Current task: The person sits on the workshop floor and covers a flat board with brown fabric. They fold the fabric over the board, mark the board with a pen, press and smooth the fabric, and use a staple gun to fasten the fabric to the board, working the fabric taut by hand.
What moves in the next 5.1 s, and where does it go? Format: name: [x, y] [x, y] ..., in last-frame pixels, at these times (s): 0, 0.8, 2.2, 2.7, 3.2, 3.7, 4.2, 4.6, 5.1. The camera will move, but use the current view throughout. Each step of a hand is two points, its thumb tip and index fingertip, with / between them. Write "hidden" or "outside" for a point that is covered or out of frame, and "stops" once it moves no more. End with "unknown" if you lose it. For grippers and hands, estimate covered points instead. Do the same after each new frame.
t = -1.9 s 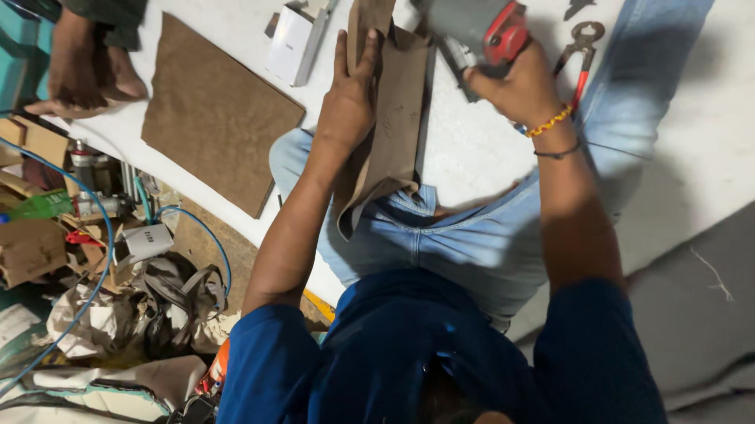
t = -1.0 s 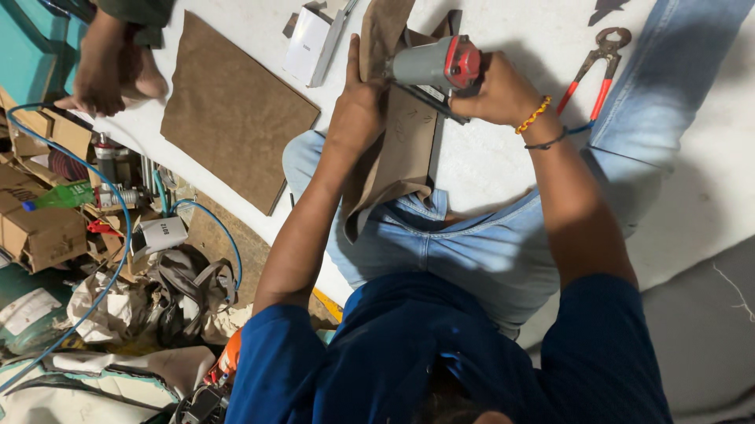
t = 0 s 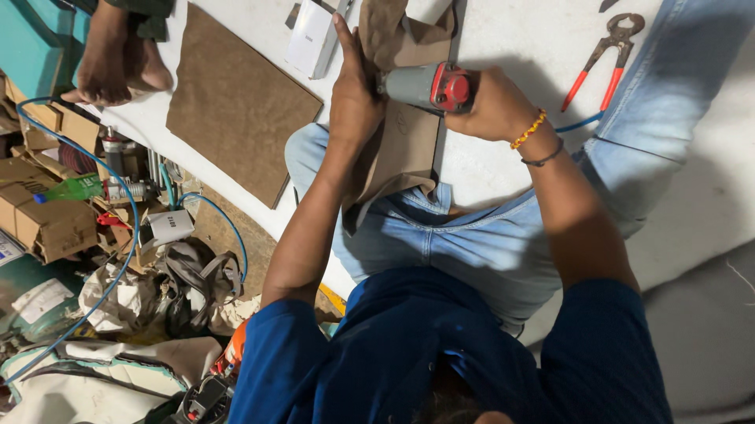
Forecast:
board covered in brown fabric: [396, 118] [423, 91] [435, 117] [438, 117] [432, 115] [431, 108] [401, 83] stops
gray and red pneumatic staple gun: [431, 90] [503, 63] [503, 63] [503, 63] [503, 63] [503, 63] [503, 63] [503, 63] [514, 56]
left hand: [383, 84]/[329, 20] [430, 149]/[392, 76] [438, 144]/[412, 93] [411, 132]/[416, 94] [401, 108]/[417, 76] [408, 142]/[399, 87] [368, 90]/[376, 52] [386, 119]/[391, 77] [372, 115]/[385, 74]
right hand: [450, 115]/[450, 92] [445, 91]/[439, 100] [457, 119]/[442, 121] [455, 120]/[447, 121] [453, 117]/[447, 124] [450, 119]/[444, 126] [409, 97]/[408, 93] [402, 97]/[398, 97] [495, 85]/[502, 55]

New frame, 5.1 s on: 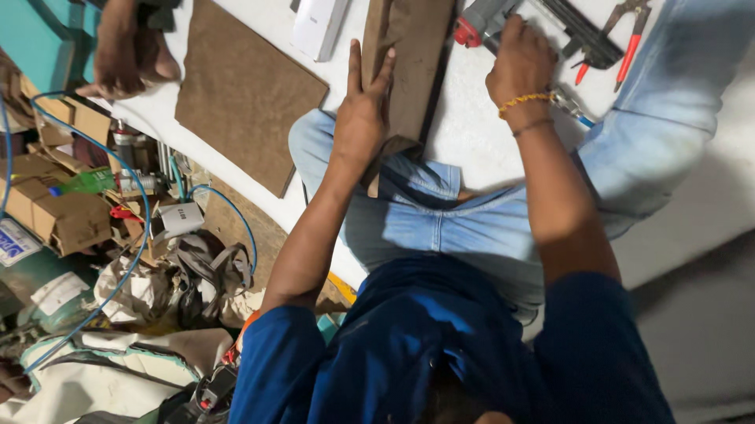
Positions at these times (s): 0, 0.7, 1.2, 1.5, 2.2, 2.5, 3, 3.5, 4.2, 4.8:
board covered in brown fabric: [407, 61] [405, 51] [399, 58] [400, 56] [419, 54] [431, 71] [436, 96] [421, 81] [417, 79] [402, 81]
gray and red pneumatic staple gun: [525, 26] [435, 84] [452, 85] [420, 113] [508, 46] stops
left hand: [379, 93]/[391, 50] [374, 99]/[384, 90] [376, 89]/[336, 38] [370, 98]/[334, 41] [413, 66]/[377, 13] [449, 64]/outside [446, 71]/[424, 11] [384, 72]/[414, 44] [383, 66]/[414, 69] [376, 140]/[376, 104]
right hand: [506, 62]/[513, 29] [452, 115]/[454, 99] [460, 118]/[469, 99] [434, 134]/[438, 118] [462, 89]/[464, 72] [443, 104]/[437, 110] [451, 110]/[456, 119] [428, 108]/[427, 101] [414, 112]/[415, 114] [396, 122]/[395, 122]

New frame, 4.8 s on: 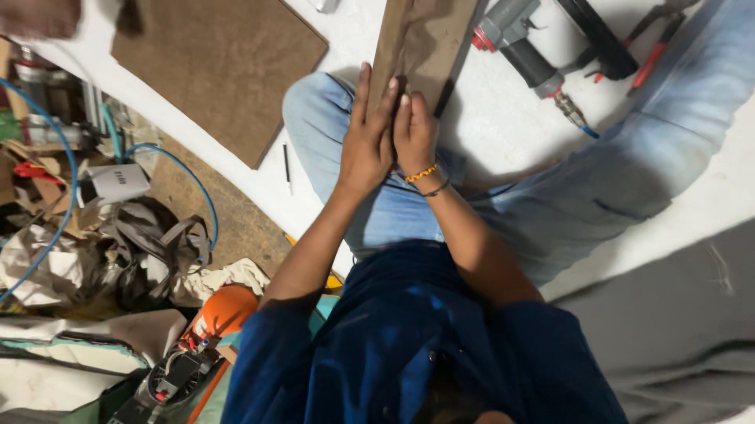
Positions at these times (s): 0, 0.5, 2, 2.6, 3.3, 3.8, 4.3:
board covered in brown fabric: [422, 49] [435, 33] [434, 24] [427, 31] [427, 29] [438, 19] [455, 10]
gray and red pneumatic staple gun: [540, 38] [542, 22] [440, 116] [435, 132] [423, 149] [442, 127] [460, 94]
left hand: [388, 116]/[396, 74] [393, 100]/[418, 49] [384, 91]/[355, 28] [388, 89]/[342, 64] [405, 82]/[355, 68] [401, 85]/[352, 63] [408, 81]/[355, 59]
right hand: [405, 96]/[401, 96] [496, 55]/[524, 28] [447, 132]/[455, 112] [445, 150]/[454, 143] [439, 162]/[448, 154] [452, 140]/[460, 133] [477, 107]/[487, 93]

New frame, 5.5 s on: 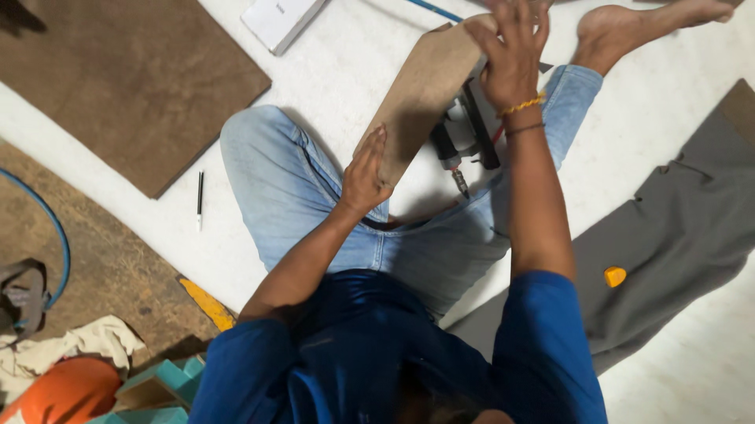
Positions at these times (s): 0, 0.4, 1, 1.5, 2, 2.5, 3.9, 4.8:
board covered in brown fabric: [422, 104] [435, 107] [434, 166] [392, 77] [406, 111] [412, 135] [392, 129] [387, 126]
left hand: [384, 176]/[381, 130] [399, 199]/[394, 138] [346, 222]/[411, 176] [383, 136]/[350, 113] [414, 149]/[379, 111] [389, 81]/[376, 62] [395, 46]/[395, 20] [410, 78]/[395, 22]
right hand: [495, 54]/[470, 27] [459, 115]/[471, 105] [534, 110]/[488, 77] [412, 104]/[400, 88] [445, 16]/[432, 44] [462, 57]/[442, 67] [429, 63]/[415, 66] [445, 24]/[429, 44]

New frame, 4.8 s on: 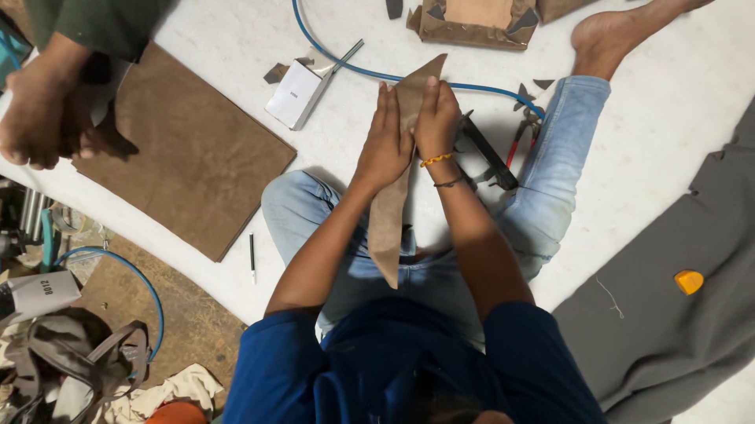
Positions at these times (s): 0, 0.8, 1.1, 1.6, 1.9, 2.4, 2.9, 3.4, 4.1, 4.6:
board covered in brown fabric: [399, 171] [419, 181] [424, 181] [419, 177] [435, 182] [420, 183] [404, 187] [381, 182] [365, 177] [369, 172]
gray and red pneumatic staple gun: [474, 153] [474, 153] [474, 153] [474, 153] [474, 153] [474, 153] [474, 153] [474, 153] [480, 148] [460, 130]
left hand: [411, 127]/[388, 85] [444, 156]/[418, 97] [459, 156]/[425, 97] [407, 137]/[402, 107] [412, 124]/[397, 107] [446, 150]/[416, 99] [384, 127]/[386, 110] [395, 137]/[384, 95] [353, 142]/[360, 94] [351, 141]/[360, 93]
right hand: [433, 76]/[424, 93] [456, 95]/[437, 112] [471, 81]/[459, 101] [448, 87]/[440, 90] [477, 96]/[459, 93] [454, 121]/[438, 112] [434, 113]/[417, 117] [402, 103]/[390, 117] [400, 124]/[408, 132] [445, 157]/[460, 134]

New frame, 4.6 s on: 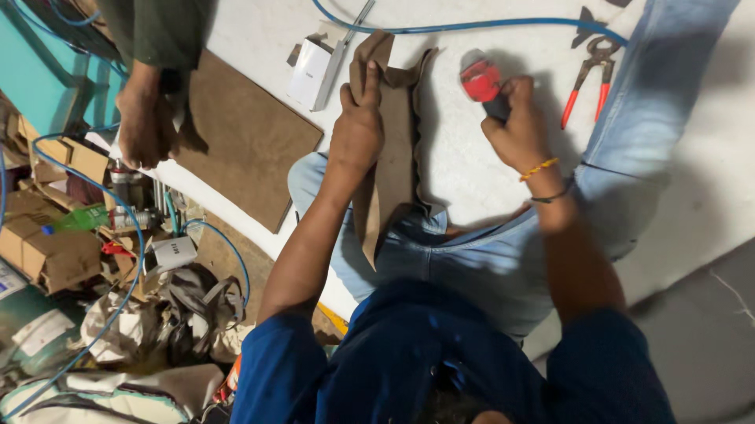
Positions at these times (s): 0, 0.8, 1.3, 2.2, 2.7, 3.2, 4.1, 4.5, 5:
board covered in brown fabric: [389, 147] [384, 153] [385, 144] [440, 132] [443, 121] [438, 124] [442, 114] [443, 117] [425, 122]
gray and red pneumatic staple gun: [486, 87] [416, 71] [473, 85] [498, 128] stops
left hand: [369, 114]/[368, 61] [365, 121]/[364, 86] [366, 108]/[366, 52] [407, 87]/[424, 61] [409, 114]/[422, 88] [400, 154]/[424, 129] [439, 184]/[410, 133] [440, 191]/[410, 136] [401, 61]/[420, 34]
right hand: [486, 118]/[504, 87] [434, 100]/[436, 85] [471, 116]/[481, 91] [461, 120]/[450, 121] [476, 76]/[465, 87] [405, 234]/[420, 199] [472, 46]/[462, 71] [481, 28]/[469, 45] [447, 29]/[436, 49]

